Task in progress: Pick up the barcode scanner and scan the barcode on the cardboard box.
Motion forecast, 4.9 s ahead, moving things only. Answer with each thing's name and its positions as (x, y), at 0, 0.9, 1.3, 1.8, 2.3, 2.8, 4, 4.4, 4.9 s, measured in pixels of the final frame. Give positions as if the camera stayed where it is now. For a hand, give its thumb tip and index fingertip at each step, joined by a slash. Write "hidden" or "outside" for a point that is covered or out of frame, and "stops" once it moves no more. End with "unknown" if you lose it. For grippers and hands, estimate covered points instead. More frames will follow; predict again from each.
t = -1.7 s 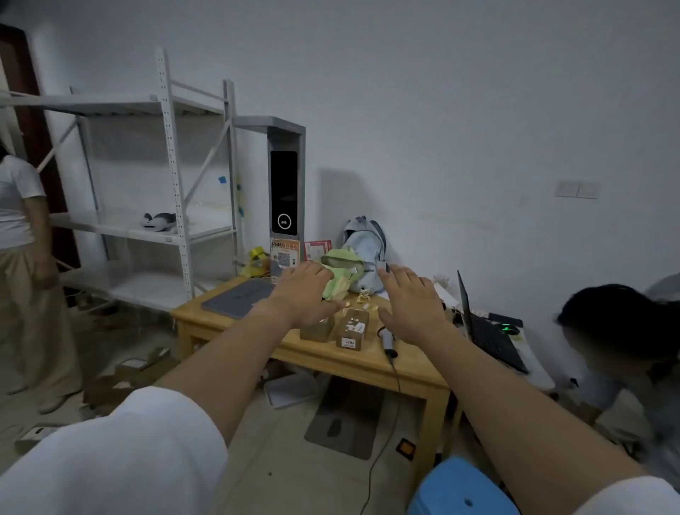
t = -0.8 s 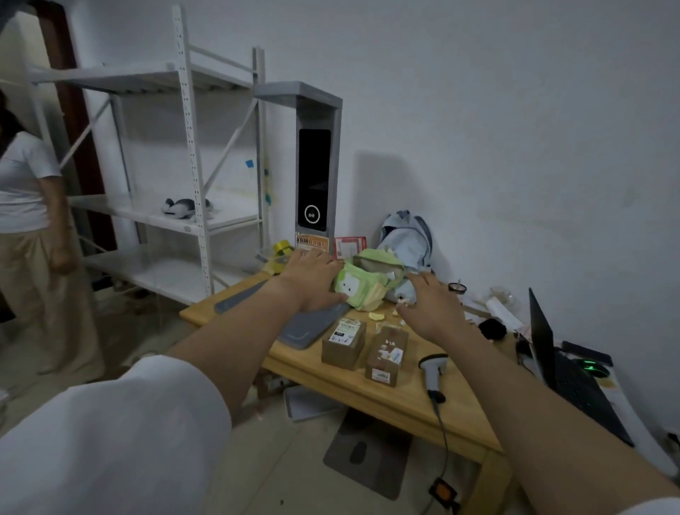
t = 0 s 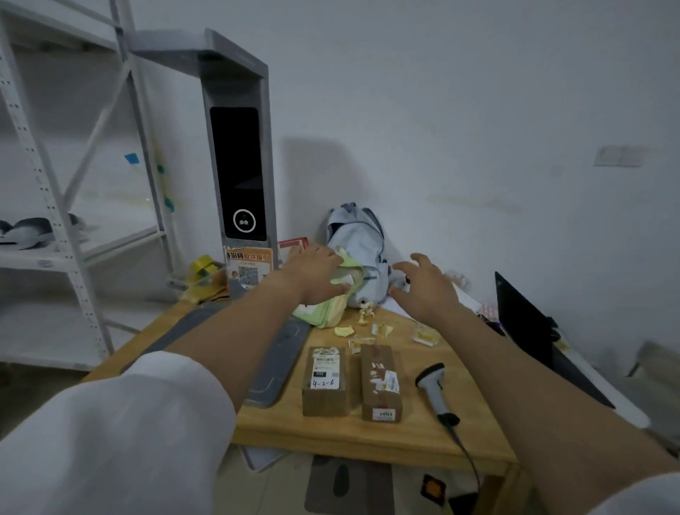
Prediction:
gray and black barcode scanner: (435, 391) (435, 391) (435, 391) (435, 391) (433, 389) (429, 361) (421, 342) stops
left hand: (349, 285)/(339, 258) (377, 299)/(371, 282) (385, 328)/(378, 313) (383, 368)/(379, 353) (377, 385)/(376, 363) (375, 362)/(372, 364) (337, 334)/(335, 332) (336, 336)/(337, 336) (340, 337)/(339, 338)
right hand: (391, 288)/(394, 264) (413, 304)/(416, 294) (415, 333)/(419, 324) (422, 379)/(445, 364) (429, 392)/(436, 396) (430, 371)/(433, 370) (431, 346)/(433, 347) stops

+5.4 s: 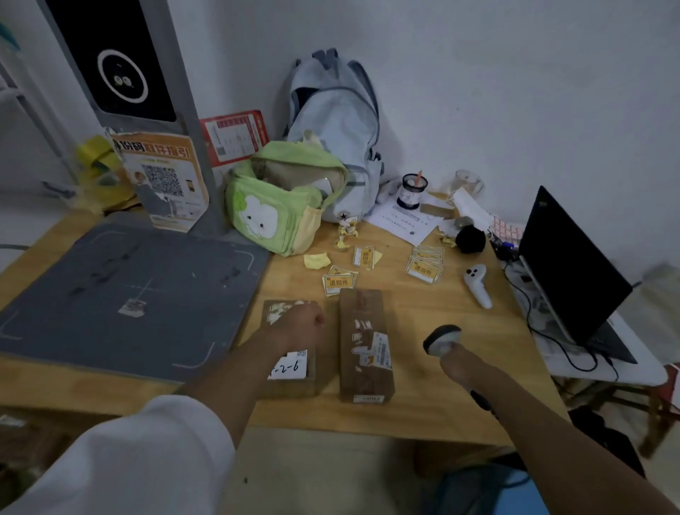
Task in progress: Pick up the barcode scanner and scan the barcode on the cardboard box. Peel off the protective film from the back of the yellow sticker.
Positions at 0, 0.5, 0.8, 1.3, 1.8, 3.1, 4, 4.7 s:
gray and black barcode scanner: (452, 353) (437, 373) (435, 374) (434, 381) stops
yellow printed sticker: (339, 282) (339, 282) (339, 282) (339, 282) (339, 282) (343, 281) (373, 145) (393, 41)
left hand: (320, 328)/(323, 325) (343, 349)/(342, 347) (341, 350)/(342, 346) (328, 272)/(328, 284) (330, 260)/(333, 264) (336, 277)/(331, 277) (373, 137)/(368, 137) (403, 40)/(406, 42)
right hand: (446, 359)/(451, 349) (431, 379)/(444, 372) (429, 376)/(442, 374) (388, 297)/(384, 296) (392, 280)/(378, 278) (356, 273)/(354, 278) (383, 132)/(379, 144) (404, 29)/(400, 40)

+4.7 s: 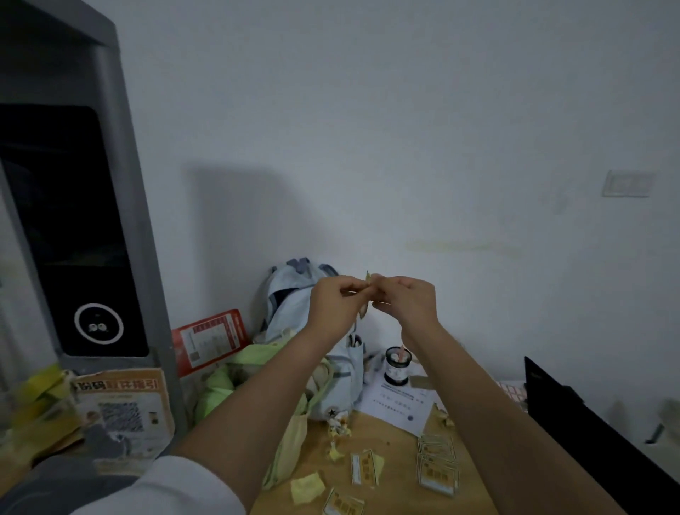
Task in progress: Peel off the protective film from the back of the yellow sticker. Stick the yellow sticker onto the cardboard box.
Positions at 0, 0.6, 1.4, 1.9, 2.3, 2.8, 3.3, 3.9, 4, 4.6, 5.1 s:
yellow printed sticker: (367, 294) (378, 298) (356, 317) (338, 364) (370, 350) (397, 382) (389, 423) outside outside outside outside
pale yellow sticker backing film: hidden (392, 292) (418, 360) outside outside stops
left hand: (373, 286)/(377, 288) (363, 283)/(368, 292) (334, 293)/(345, 303) (330, 324)/(329, 338) (374, 326)/(360, 339) (416, 393)/(388, 343) (371, 421)/(367, 418) outside outside outside outside
right hand: (372, 277)/(371, 287) (404, 288)/(398, 291) (447, 361)/(445, 367) (437, 476)/(438, 477) (379, 326)/(369, 341) (397, 371)/(391, 365) (402, 422)/(406, 411) outside/(411, 503) outside outside outside

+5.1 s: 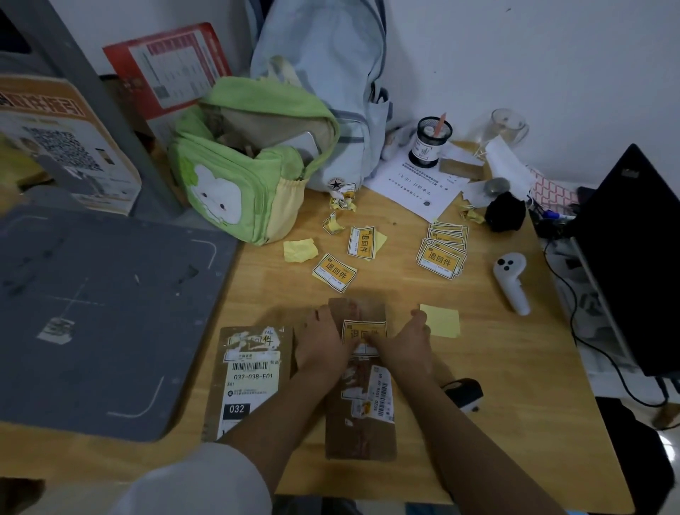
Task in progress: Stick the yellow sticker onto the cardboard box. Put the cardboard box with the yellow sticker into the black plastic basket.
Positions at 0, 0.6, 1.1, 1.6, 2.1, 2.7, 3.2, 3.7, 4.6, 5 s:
long brown cardboard box: (360, 380) (383, 330) (616, 128) hidden hidden hidden hidden hidden hidden hidden
yellow printed sticker: (364, 338) (392, 283) (639, 61) hidden hidden hidden hidden hidden hidden hidden
left hand: (358, 338)/(327, 309) (374, 284)/(363, 274) (594, 54)/(561, 29) unknown
right hand: (369, 333)/(409, 316) (407, 287)/(398, 300) (677, 78)/(678, 98) unknown

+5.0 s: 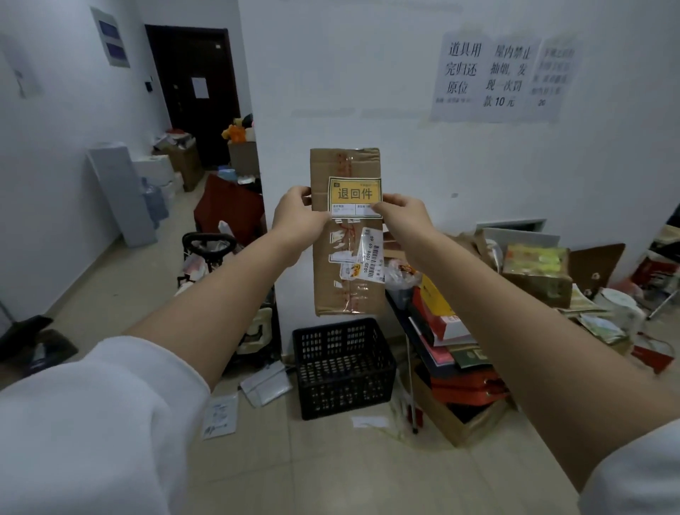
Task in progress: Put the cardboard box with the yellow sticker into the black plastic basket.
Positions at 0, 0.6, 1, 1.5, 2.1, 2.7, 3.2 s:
long brown cardboard box: (347, 231) (337, 184) (327, 193) (327, 201) (320, 256) (324, 324) (322, 349)
yellow printed sticker: (355, 198) (341, 161) (329, 176) (326, 187) (321, 252) (326, 320) (323, 344)
left hand: (333, 209)/(319, 191) (328, 171)/(318, 159) (319, 182)/(309, 174) (321, 193)/(314, 190) (318, 259)/(309, 251) (321, 327)/(314, 325) (318, 351)/(316, 348)
right hand: (373, 202)/(367, 199) (349, 165)/(345, 163) (338, 179)/(336, 182) (329, 187)/(330, 190) (324, 257)/(324, 248) (331, 326)/(333, 324) (328, 353)/(327, 351)

